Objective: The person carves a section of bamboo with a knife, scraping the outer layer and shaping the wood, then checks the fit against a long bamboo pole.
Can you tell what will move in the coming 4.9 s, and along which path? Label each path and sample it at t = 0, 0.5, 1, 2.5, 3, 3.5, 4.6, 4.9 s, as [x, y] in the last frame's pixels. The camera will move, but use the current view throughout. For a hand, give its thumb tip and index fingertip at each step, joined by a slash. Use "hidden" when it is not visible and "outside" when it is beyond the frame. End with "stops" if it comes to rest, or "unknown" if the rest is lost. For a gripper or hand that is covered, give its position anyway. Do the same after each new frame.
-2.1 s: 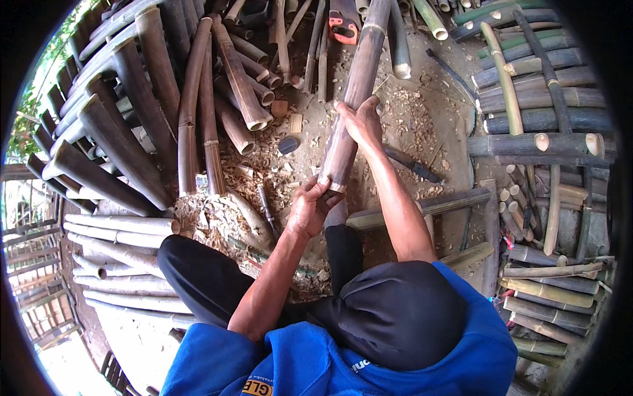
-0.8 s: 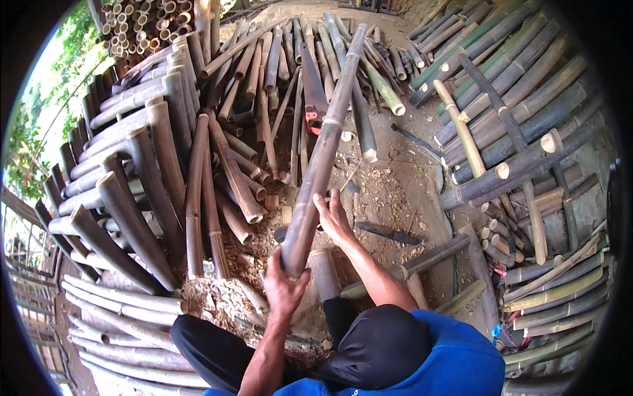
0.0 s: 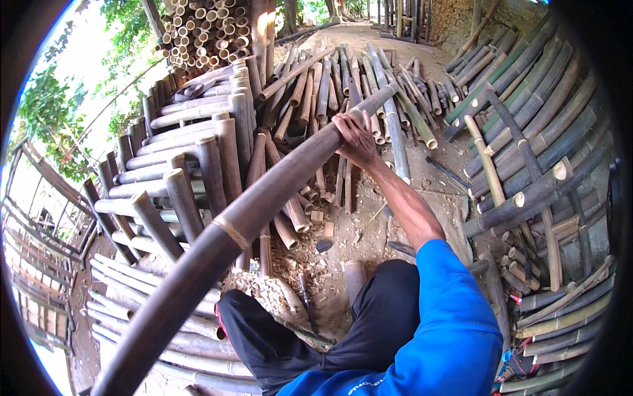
long dark bamboo pole: [272, 190] [357, 71] [352, 183] outside [380, 155] [376, 180] [418, 258] [410, 256]
black-handled knife: [401, 247] [401, 247] [401, 247] [401, 247] [401, 247] [401, 247] [376, 247] [374, 243]
left hand: [158, 321]/[150, 312] [157, 214]/[146, 180] [386, 130]/[365, 99] [381, 194]/[356, 174] [394, 206]/[377, 170] [390, 233]/[369, 200] [412, 286]/[397, 234] [407, 265]/[397, 233]
right hand: [332, 145]/[335, 118] outside outside [345, 44]/[357, 25] unknown

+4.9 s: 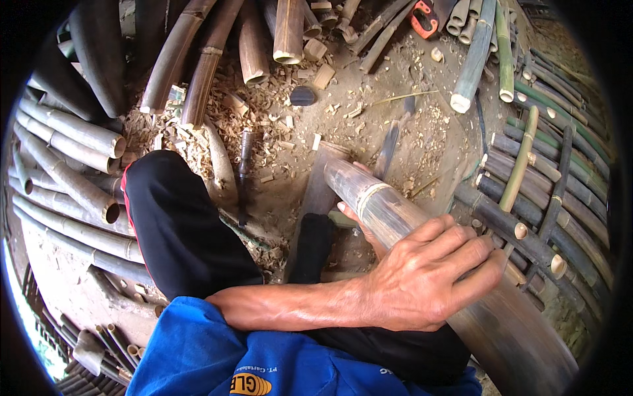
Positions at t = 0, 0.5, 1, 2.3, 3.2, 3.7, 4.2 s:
long dark bamboo pole: [480, 312] [487, 310] [487, 304] [541, 271] [476, 77] [440, 79] [466, 66]
black-handled knife: [388, 148] [389, 153] hidden [390, 165] stops
left hand: [459, 300]/[491, 257] [470, 283]/[490, 252] [465, 284]/[492, 250] [372, 212]/[387, 146] [299, 256]/[279, 222] [312, 251]/[288, 216] [427, 104]/[409, 83]
right hand: [339, 202]/[352, 168] [373, 183]/[375, 172] [378, 179]/[381, 169] [537, 312]/[575, 247] [450, 69]/[443, 59] [419, 73]/[409, 71] [385, 191]/[394, 186]

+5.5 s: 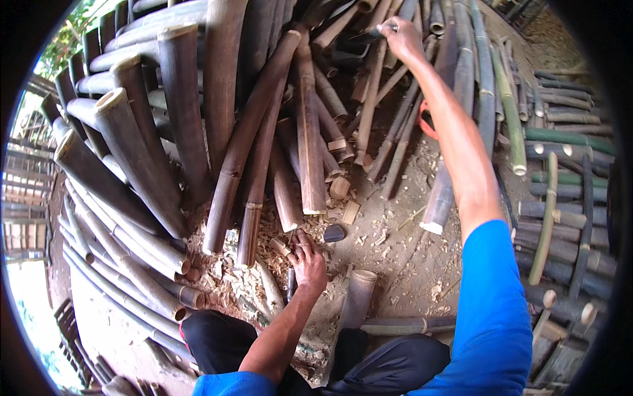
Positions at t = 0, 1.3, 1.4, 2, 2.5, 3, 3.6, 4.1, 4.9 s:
black-handled knife: [370, 35] [357, 298] [361, 308] [257, 253] [295, 265] [290, 280] [338, 282] [344, 258] [346, 262]
frayed bamboo club: hidden hidden hidden outside [413, 382] [404, 353] [403, 343] [421, 339] [415, 330]
left hand: [318, 267]/[305, 235] [362, 316]/[379, 308] [362, 327]/[376, 321] [261, 278]/[274, 269] [294, 284]/[312, 286] [293, 297]/[296, 286] [324, 304]/[321, 306] [331, 265]/[309, 257] [332, 265]/[313, 258]
right hand: [377, 28]/[384, 28] [360, 341]/[372, 327] [361, 344]/[366, 336] outside outside/[423, 391] [394, 365]/[415, 353] [376, 359]/[403, 352] [414, 355]/[416, 340] [409, 343]/[415, 332]

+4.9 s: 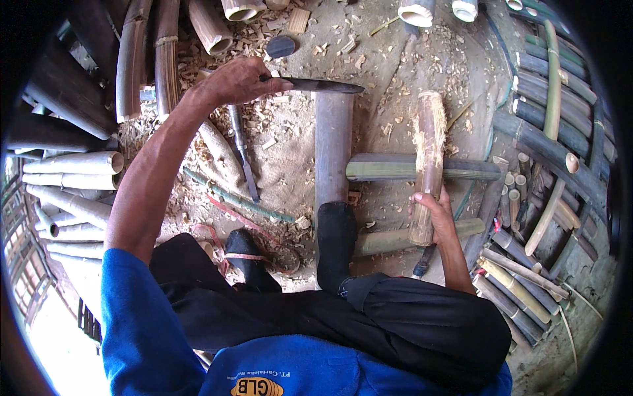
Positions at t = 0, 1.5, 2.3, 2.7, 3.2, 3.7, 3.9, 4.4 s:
black-handled knife: [309, 85] [400, 123] [377, 103] [391, 113] [309, 90] stops
frayed bamboo club: [428, 166] [439, 95] [439, 95] [439, 95] [451, 131] [460, 127] [454, 120] [389, 80]
left hand: [289, 88]/[264, 92] [290, 86]/[336, 89] [285, 70]/[327, 58] [377, 166]/[368, 125] [283, 94]/[261, 92] [284, 86]/[267, 90] [284, 88]/[265, 91] [282, 92]/[263, 93]
right hand: [418, 195]/[422, 181] [416, 142]/[416, 137] [412, 114]/[405, 105] [406, 131]/[403, 109] [443, 144]/[456, 126] [461, 174]/[457, 132] [458, 180]/[455, 129] [411, 104]/[417, 63]

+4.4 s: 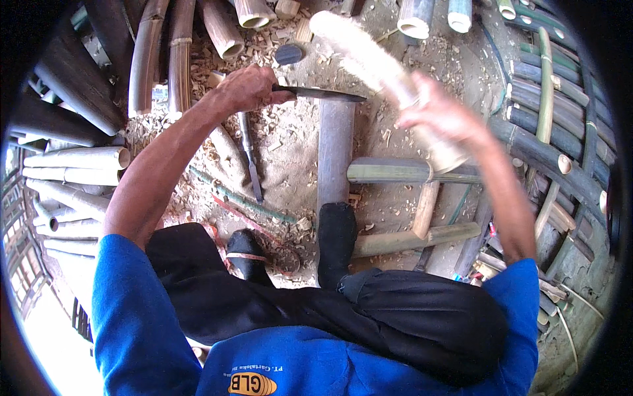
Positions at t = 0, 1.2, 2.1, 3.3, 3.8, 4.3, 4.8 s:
black-handled knife: [312, 93] [306, 93] [308, 90] [305, 143] [301, 140] [295, 139] [295, 137]
frayed bamboo club: [388, 84] [539, 75] [500, 122] [427, 135] [343, 204] [352, 164] [377, 149]
left hand: [286, 97]/[268, 98] [292, 100]/[269, 102] [279, 98]/[273, 92] [268, 153]/[261, 146] [260, 143]/[258, 146] [254, 143]/[254, 146] [262, 140]/[263, 139]
right hand: [407, 108]/[414, 71] [435, 84]/[464, 57] [479, 160]/[465, 119] [423, 180]/[428, 158] [393, 163]/[383, 147] [404, 159]/[396, 133] [414, 130]/[403, 111]

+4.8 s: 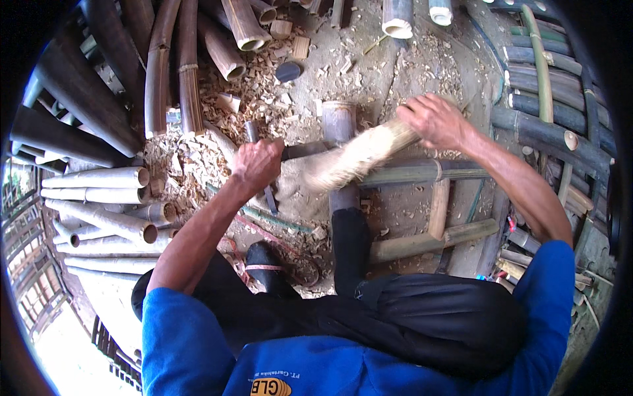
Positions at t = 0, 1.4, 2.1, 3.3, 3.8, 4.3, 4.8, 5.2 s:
black-handled knife: [302, 150] [296, 127] [310, 108] [307, 112] [302, 112] [313, 150] [303, 116] [309, 152]
frayed bamboo club: [374, 148] [433, 75] [426, 87] [395, 55] [393, 61] [431, 100] [423, 101] [399, 105]
left hand: [271, 156]/[272, 155] [284, 143]/[279, 138] [294, 116]/[273, 116] [293, 120]/[265, 122] [293, 122]/[280, 129] [284, 161]/[286, 136] [274, 127]/[269, 124] [282, 159]/[274, 154]
right hand: [413, 130]/[399, 112] [434, 119]/[441, 90] [421, 132]/[430, 101] [404, 85]/[406, 42] [406, 99]/[403, 71] [429, 142]/[429, 122] [423, 141]/[415, 124] [407, 151]/[411, 121]

